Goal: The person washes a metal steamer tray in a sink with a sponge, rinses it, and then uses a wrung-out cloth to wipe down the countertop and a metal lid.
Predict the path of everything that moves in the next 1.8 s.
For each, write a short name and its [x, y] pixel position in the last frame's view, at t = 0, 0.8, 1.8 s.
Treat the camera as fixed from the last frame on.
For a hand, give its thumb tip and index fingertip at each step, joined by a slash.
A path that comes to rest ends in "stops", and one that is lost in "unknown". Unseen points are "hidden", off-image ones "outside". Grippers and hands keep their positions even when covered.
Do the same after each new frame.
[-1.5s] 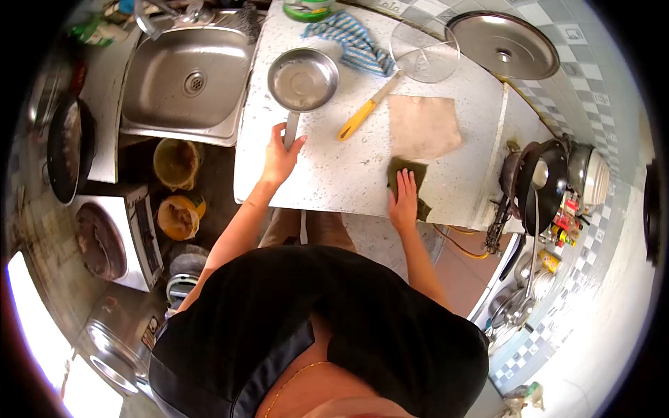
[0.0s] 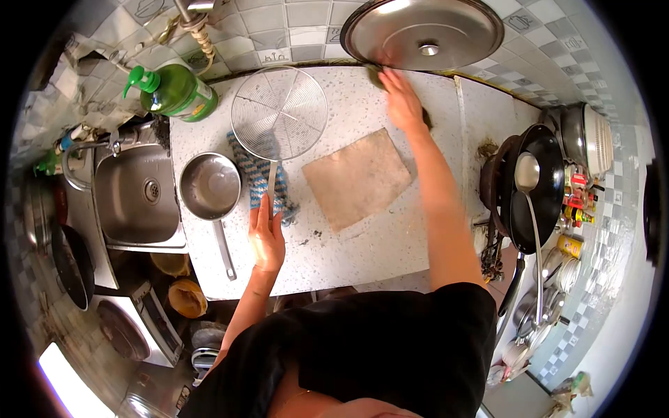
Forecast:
dark green cloth: [400, 99] [444, 224] [454, 184]
wire skimmer with yellow handle: [277, 134] [269, 112] [286, 115]
left hand: [277, 210]/[267, 191] [288, 192]/[271, 168] [320, 234]/[320, 219]
right hand: [384, 88]/[381, 72] [435, 218]/[443, 205] [444, 180]/[450, 173]

